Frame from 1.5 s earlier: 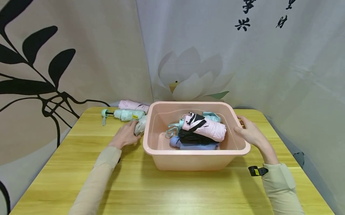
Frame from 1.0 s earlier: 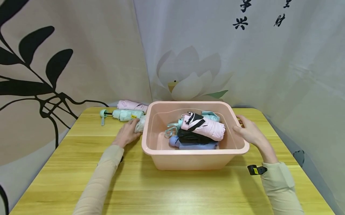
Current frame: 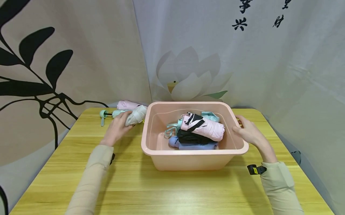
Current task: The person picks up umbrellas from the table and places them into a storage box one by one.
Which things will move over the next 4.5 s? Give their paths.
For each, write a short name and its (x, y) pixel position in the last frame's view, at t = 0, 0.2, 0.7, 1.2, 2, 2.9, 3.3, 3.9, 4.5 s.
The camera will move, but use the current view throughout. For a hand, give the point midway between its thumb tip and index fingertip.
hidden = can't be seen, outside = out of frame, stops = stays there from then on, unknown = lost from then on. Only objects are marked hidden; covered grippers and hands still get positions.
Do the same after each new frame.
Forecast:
white folded umbrella: (133, 118) (132, 113) (134, 104) (144, 97) (177, 96) (198, 106) (201, 109) (202, 111) (198, 110)
left hand: (129, 119) (127, 115) (129, 105) (140, 98) (170, 97) (196, 107) (198, 108) (199, 111) (194, 102)

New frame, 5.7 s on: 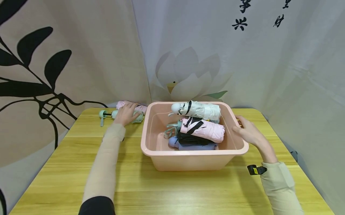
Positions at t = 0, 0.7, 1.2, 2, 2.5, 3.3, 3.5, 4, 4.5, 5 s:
mint green folded umbrella: (124, 115) (124, 116) (123, 118) (121, 121) (120, 122) (119, 120) (119, 119) (117, 116) (116, 112) (117, 106)
left hand: (137, 109) (131, 117) (128, 119) (128, 121) (128, 122) (127, 120) (127, 119) (127, 117) (126, 112) (128, 106)

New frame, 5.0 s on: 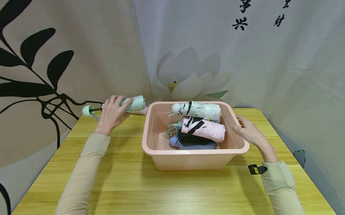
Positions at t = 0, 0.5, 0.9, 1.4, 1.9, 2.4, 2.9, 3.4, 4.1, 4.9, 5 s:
mint green folded umbrella: (118, 106) (121, 99) (128, 97) (144, 98) (171, 107) (191, 115) (201, 125) (202, 129) (203, 134) hidden hidden
left hand: (129, 106) (133, 100) (139, 98) (156, 101) (182, 109) (203, 114) (213, 130) (214, 131) (215, 141) (207, 126) (201, 118)

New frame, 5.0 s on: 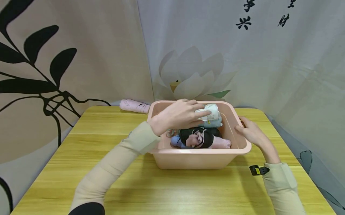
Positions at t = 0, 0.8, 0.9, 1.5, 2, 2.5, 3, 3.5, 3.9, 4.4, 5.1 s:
light pink folded umbrella: (136, 106) (136, 106) (136, 106) (136, 106) (136, 105) (135, 105) (134, 105) (133, 107) (132, 108) (134, 110) (138, 115)
left hand: (203, 118) (152, 97) (149, 98) (143, 110) (145, 111) (144, 113) (145, 112) (145, 114) (140, 116) (137, 115) (134, 119)

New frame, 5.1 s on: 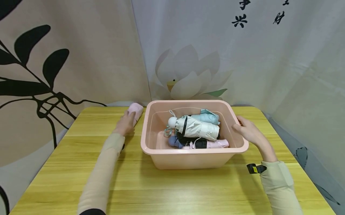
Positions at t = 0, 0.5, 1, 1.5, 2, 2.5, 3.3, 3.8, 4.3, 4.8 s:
light pink folded umbrella: (133, 115) (134, 118) (134, 118) (132, 117) (129, 109) (129, 98) (148, 86) (172, 86) (191, 94) (200, 106)
left hand: (131, 120) (133, 119) (134, 116) (134, 116) (132, 109) (131, 99) (151, 89) (175, 90) (195, 100) (203, 109)

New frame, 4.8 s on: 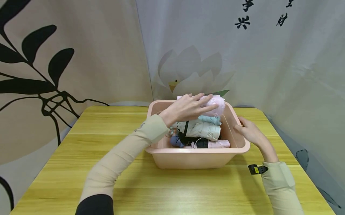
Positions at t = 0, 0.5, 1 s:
light pink folded umbrella: (204, 105) (206, 112) hidden

